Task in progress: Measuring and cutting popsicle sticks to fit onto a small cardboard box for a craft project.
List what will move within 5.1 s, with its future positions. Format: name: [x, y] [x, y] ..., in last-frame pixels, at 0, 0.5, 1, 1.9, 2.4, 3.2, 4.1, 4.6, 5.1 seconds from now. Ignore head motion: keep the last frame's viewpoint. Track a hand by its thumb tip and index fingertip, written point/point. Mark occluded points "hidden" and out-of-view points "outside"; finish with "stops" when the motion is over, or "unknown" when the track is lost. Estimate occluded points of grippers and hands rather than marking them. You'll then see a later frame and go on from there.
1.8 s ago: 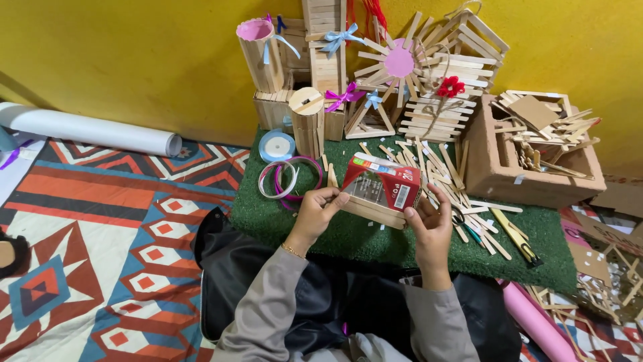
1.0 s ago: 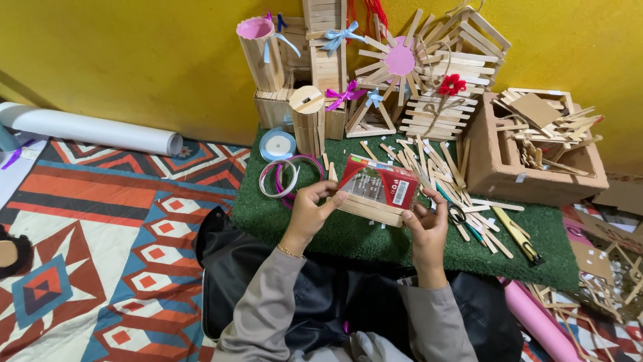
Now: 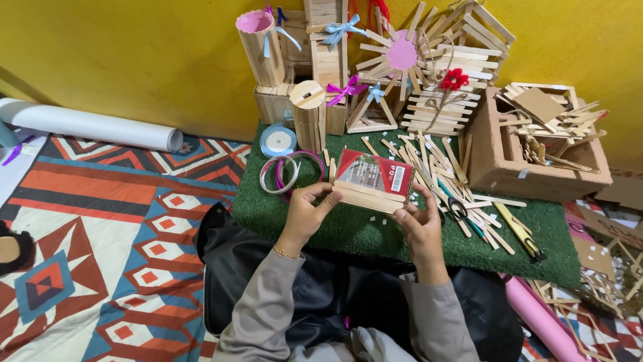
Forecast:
red cardboard box partly covered with sticks: [372, 182] [354, 193] [359, 192] [360, 176] [368, 197] [377, 184] [409, 169] [374, 179] [373, 179]
left hand: [341, 192]/[342, 195] [345, 184]/[337, 186] [364, 186]/[354, 184] [377, 211]/[325, 152] [355, 219]/[346, 174] [357, 197]/[364, 200] [309, 185]/[307, 185] [288, 189]/[279, 164] [296, 185]/[292, 189]
right hand: [398, 211]/[414, 182] [385, 210]/[405, 183] [387, 208]/[389, 197] [378, 212]/[388, 200] [373, 235]/[387, 190] [361, 226]/[407, 179] [412, 193]/[418, 182] [378, 196]/[389, 193] [392, 203]/[402, 185]

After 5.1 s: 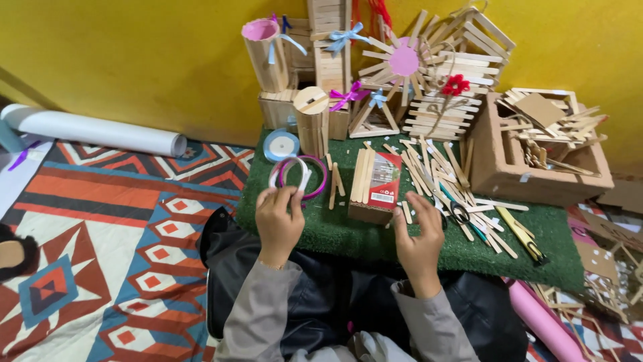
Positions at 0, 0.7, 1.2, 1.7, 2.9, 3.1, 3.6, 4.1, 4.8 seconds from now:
red cardboard box partly covered with sticks: [375, 185] [375, 185] [375, 185] [375, 185] [375, 185] [375, 185] [375, 185] [377, 164] [376, 162]
white tape roll: [289, 176] [306, 179] stops
wooden popsicle stick: [333, 186] [333, 186] [345, 186] [357, 213] [377, 215] [389, 221] [373, 212] [368, 215] [350, 216]
left hand: [303, 190]/[299, 193] [315, 192]/[319, 182] [330, 197]/[328, 200] [329, 224]/[333, 225] [364, 242]/[364, 238] [374, 250]/[372, 245] [360, 237]/[358, 237] [346, 227]/[344, 232] [359, 223]/[357, 220]
right hand: [398, 209]/[409, 191] [363, 247]/[362, 241] [362, 249]/[360, 243] [354, 231]/[355, 215] [379, 224]/[383, 208] [391, 221]/[387, 219] [422, 228]/[430, 207] [388, 191]/[411, 170] [357, 231]/[362, 224]

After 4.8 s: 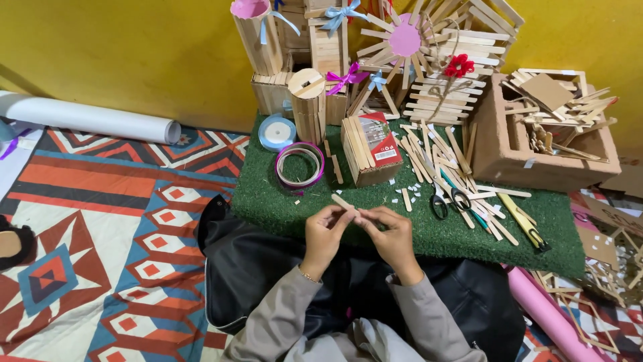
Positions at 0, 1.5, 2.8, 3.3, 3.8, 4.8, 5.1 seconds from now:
black-handled scissors: [444, 193] [370, 244] [380, 236] [439, 224] [444, 221] [484, 216] [487, 210]
wooden popsicle stick: [346, 206] [352, 211] [360, 222] [357, 202] [336, 197] stops
left hand: [355, 213]/[353, 210] [351, 210]/[349, 204] [358, 219]/[356, 213] [347, 199]/[357, 199] [307, 183]/[309, 180] [413, 196]/[417, 185] [416, 169]/[417, 156]
right hand: [353, 220]/[358, 214] [374, 280]/[369, 241] [376, 259]/[372, 235] [425, 238]/[441, 216] [434, 239]/[448, 220] [462, 236]/[478, 220] [461, 232]/[479, 217]

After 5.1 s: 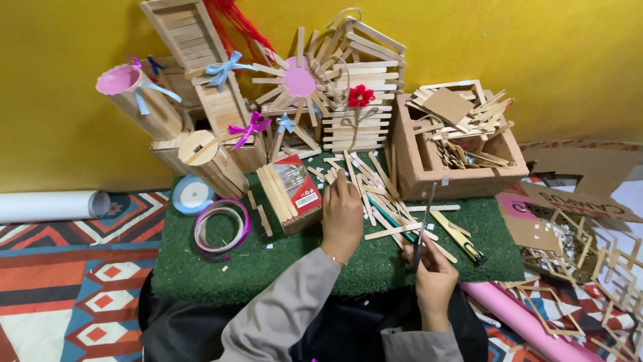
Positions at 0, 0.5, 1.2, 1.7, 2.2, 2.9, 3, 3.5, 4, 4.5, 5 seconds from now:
white tape roll: [219, 228] [219, 228] [219, 228] [219, 228] [219, 228] [219, 228] [219, 228] [219, 228] [219, 228] [219, 228] [256, 283]
black-handled scissors: [423, 230] [423, 226] [425, 229] [421, 229] [424, 228] [422, 227] [423, 225] [416, 227] [421, 228] [418, 229] [309, 265]
wooden popsicle stick: hidden hidden hidden [276, 239] [258, 247] stops
wooden popsicle stick: hidden hidden hidden hidden hidden [346, 210] [327, 219] [301, 253] stops
wooden popsicle stick: hidden hidden hidden hidden hidden [340, 218] [319, 229] [283, 257] stops
left hand: [352, 198]/[350, 185] [356, 214]/[357, 200] [374, 198]/[382, 187] [280, 247]/[283, 240] [361, 210]/[363, 206] [328, 204]/[324, 192] [308, 218]/[303, 210] [298, 244]/[287, 243] [269, 254]/[271, 245] [249, 237]/[245, 225] [259, 288]/[256, 287]
right hand: [407, 253]/[422, 234] [410, 250]/[424, 230] [412, 252]/[424, 232] [410, 252]/[424, 231] [414, 253]/[426, 231] [412, 249]/[424, 230] [415, 249]/[426, 230] [408, 245]/[418, 227] [413, 246]/[424, 228] [408, 251]/[419, 228] [298, 286]/[303, 253]

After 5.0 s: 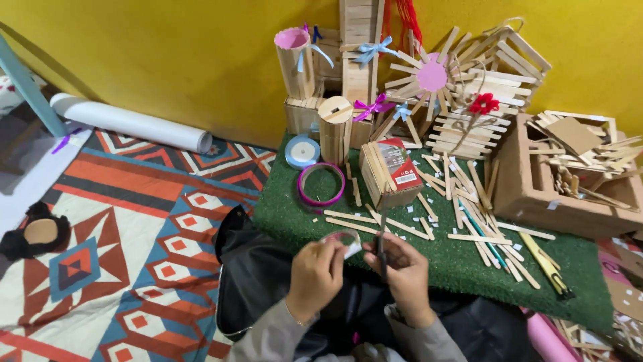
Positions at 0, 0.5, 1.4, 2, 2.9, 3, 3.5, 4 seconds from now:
white tape roll: [340, 244] [323, 241] [319, 259] [320, 258] [305, 182] [315, 185] stops
black-handled scissors: [382, 246] [381, 248] [349, 275] [350, 277] [376, 262] [370, 265] [360, 266] [432, 243]
left hand: [342, 250]/[341, 247] [332, 254]/[330, 245] [333, 254]/[333, 253] [333, 254]/[333, 251] [318, 188]/[318, 165] [325, 197]/[326, 185] [343, 246]/[344, 247] [323, 236]/[325, 227]
right hand: [368, 262]/[378, 235] [374, 252]/[384, 231] [347, 303]/[349, 279] [347, 304]/[350, 281] [369, 290]/[379, 265] [364, 293]/[377, 269] [364, 287]/[371, 263] [436, 276]/[448, 247]

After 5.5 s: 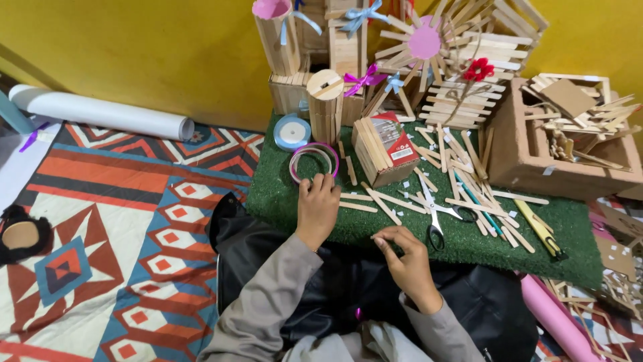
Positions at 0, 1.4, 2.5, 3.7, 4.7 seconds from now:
white tape roll: [311, 165] [311, 165] [311, 165] [317, 184] [327, 221]
wooden popsicle stick: [353, 196] [360, 192] [354, 213] hidden [349, 206]
left hand: [341, 185]/[339, 189] [349, 215]/[354, 211] [339, 219]/[342, 217] [332, 198]/[329, 199] [335, 221]/[332, 219]
right hand: [376, 239]/[375, 238] [348, 222]/[356, 229] [385, 211]/[396, 191] [349, 200]/[351, 191] [441, 239]/[449, 219]

